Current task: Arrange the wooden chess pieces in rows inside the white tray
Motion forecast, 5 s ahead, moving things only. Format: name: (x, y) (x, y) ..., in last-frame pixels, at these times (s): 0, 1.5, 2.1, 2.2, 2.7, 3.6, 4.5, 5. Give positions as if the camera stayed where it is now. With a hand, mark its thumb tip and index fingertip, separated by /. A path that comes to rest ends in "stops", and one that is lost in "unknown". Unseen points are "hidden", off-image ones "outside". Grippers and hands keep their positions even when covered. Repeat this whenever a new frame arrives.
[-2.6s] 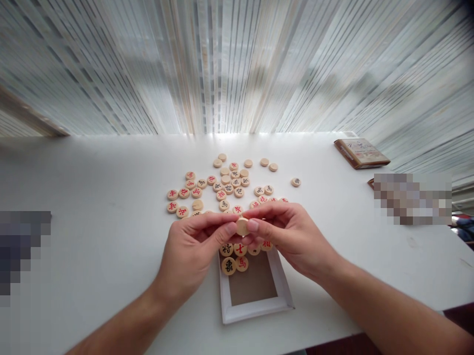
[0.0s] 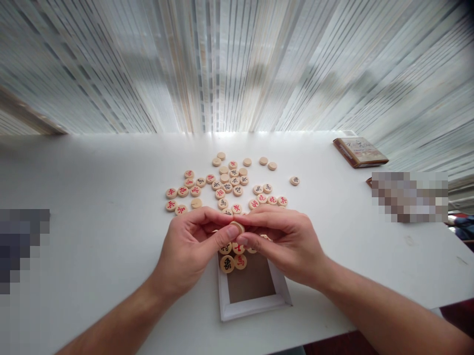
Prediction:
wooden chess piece with red horse character: (236, 230) (241, 233) (247, 226) (251, 219) (250, 273) (243, 267) (241, 262) (241, 263)
left hand: (243, 231)/(239, 224) (242, 230)/(254, 224) (209, 204)/(221, 210) (206, 203)/(218, 212) (215, 204)/(220, 218) (217, 209)/(223, 224) (216, 205)/(222, 219) (216, 205)/(221, 218)
right hand: (237, 239)/(230, 220) (238, 244)/(237, 228) (248, 234)/(248, 225) (250, 229)/(251, 219) (255, 277)/(251, 282) (243, 272)/(246, 277) stops

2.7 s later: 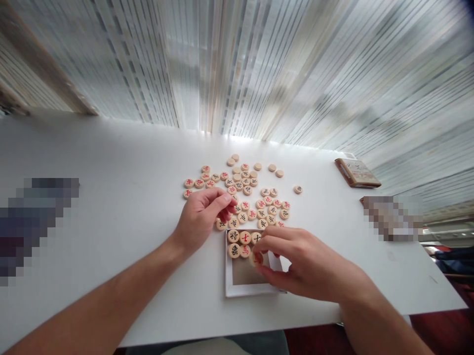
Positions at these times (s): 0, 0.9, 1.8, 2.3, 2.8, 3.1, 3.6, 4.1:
wooden chess piece with red horse character: (256, 258) (248, 255) (246, 251) stops
left hand: (235, 195)/(236, 207) (236, 199)/(239, 212) (235, 196)/(238, 209) (234, 196)/(237, 207) (202, 172)/(208, 180) (202, 173)/(206, 181) (224, 194)/(224, 204) (226, 196)/(225, 205)
right hand: (261, 261)/(258, 264) (250, 256)/(250, 263) (251, 255)/(250, 260) (252, 256)/(252, 260) (298, 180)/(293, 189) (295, 163)/(290, 169) (293, 175)/(289, 183) (291, 177)/(286, 186)

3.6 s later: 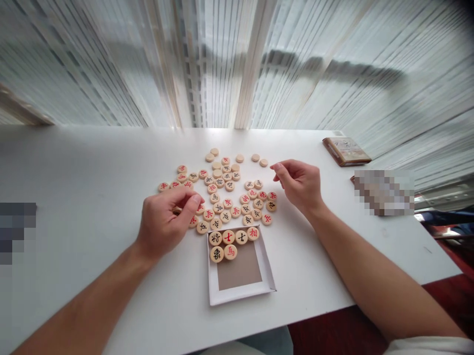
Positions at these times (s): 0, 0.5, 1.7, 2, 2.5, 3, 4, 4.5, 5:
wooden chess piece with black horse character: (258, 184) (258, 184) (258, 184) (258, 184) (259, 184) (270, 170) (232, 219) (240, 207) (243, 204)
left hand: (198, 196)/(201, 207) (201, 197)/(203, 207) (204, 201)/(206, 212) (203, 200)/(204, 212) (205, 202)/(206, 214) (205, 202)/(207, 214) (228, 219)/(230, 220) (220, 221)/(221, 205) (219, 265)/(239, 227)
right hand: (274, 164)/(272, 173) (272, 167)/(270, 176) (283, 161)/(265, 177) (280, 160)/(269, 173) (257, 185)/(256, 179) (263, 171)/(269, 169) (232, 230)/(234, 220) (241, 208)/(237, 200) (243, 204)/(239, 197)

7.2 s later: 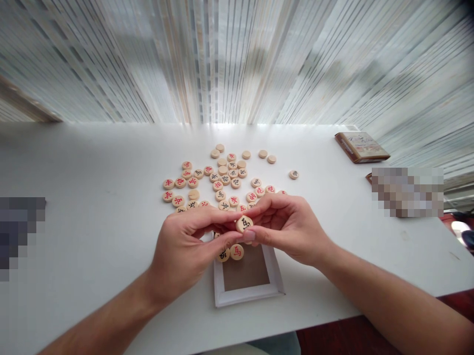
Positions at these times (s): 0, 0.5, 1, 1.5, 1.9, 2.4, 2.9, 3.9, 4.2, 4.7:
left hand: (246, 234)/(245, 217) (249, 236)/(254, 226) (243, 236)/(258, 226) (243, 237)/(253, 228) (237, 231)/(248, 217) (243, 237)/(256, 224) (243, 224)/(251, 211) (241, 216)/(244, 213) (255, 244)/(240, 222) (250, 241)/(234, 225)
right hand: (245, 254)/(250, 223) (244, 235)/(254, 227) (244, 259)/(258, 226) (246, 237)/(255, 227) (248, 243)/(251, 220) (245, 230)/(255, 227) (245, 240)/(246, 213) (241, 233)/(239, 210) (242, 237)/(233, 217) (239, 245)/(233, 220)

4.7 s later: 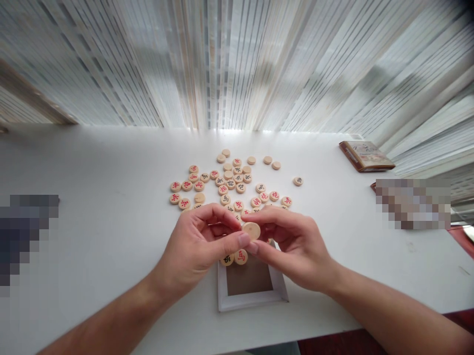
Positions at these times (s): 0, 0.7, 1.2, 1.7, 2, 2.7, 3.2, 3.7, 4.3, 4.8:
wooden chess piece with black horse character: (251, 232) (253, 232) (255, 235) (250, 226) (250, 228) (262, 241) (257, 264) (254, 257) stops
left hand: (256, 246)/(241, 229) (253, 242)/(255, 228) (258, 249)/(258, 235) (248, 226)/(250, 219) (258, 233)/(263, 219) (225, 208)/(235, 212) (231, 215)/(237, 218) (234, 220)/(240, 225) (230, 215)/(236, 220) (223, 208)/(228, 211)
right hand: (245, 249)/(240, 224) (252, 237)/(246, 226) (251, 239)/(253, 233) (249, 240)/(244, 215) (247, 243)/(243, 222) (264, 250)/(257, 242) (261, 267)/(260, 272) (261, 262)/(262, 270) (263, 261)/(261, 263) (265, 266)/(264, 273)

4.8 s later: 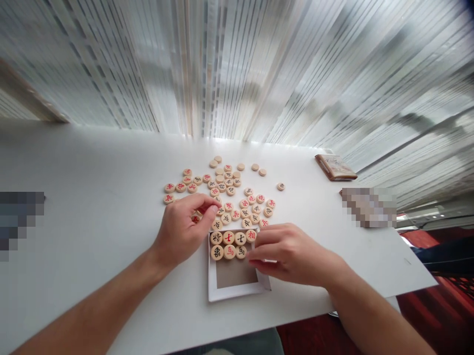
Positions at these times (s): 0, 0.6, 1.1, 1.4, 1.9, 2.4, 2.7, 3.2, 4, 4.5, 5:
wooden chess piece with black horse character: (248, 191) (248, 191) (248, 189) (239, 179) (227, 205) (228, 209) (226, 208) (230, 207) (231, 210) (229, 209) (234, 211)
left hand: (216, 206)/(220, 210) (201, 193)/(204, 196) (208, 201)/(212, 204) (213, 204)/(216, 207) (225, 213)/(226, 208) (226, 214)/(239, 209) (224, 212)/(232, 202) (231, 214)/(231, 205) (231, 219)/(231, 207) (229, 217)/(229, 207) (230, 220)/(236, 211)
right hand: (251, 258)/(251, 266) (263, 192)/(261, 191) (246, 189)/(249, 190) (232, 181)/(235, 178) (225, 215)/(228, 202) (224, 216)/(231, 213) (228, 209)/(228, 202) (227, 218)/(227, 204) (228, 220)/(230, 204) (229, 210)/(227, 202) (225, 226)/(234, 208)

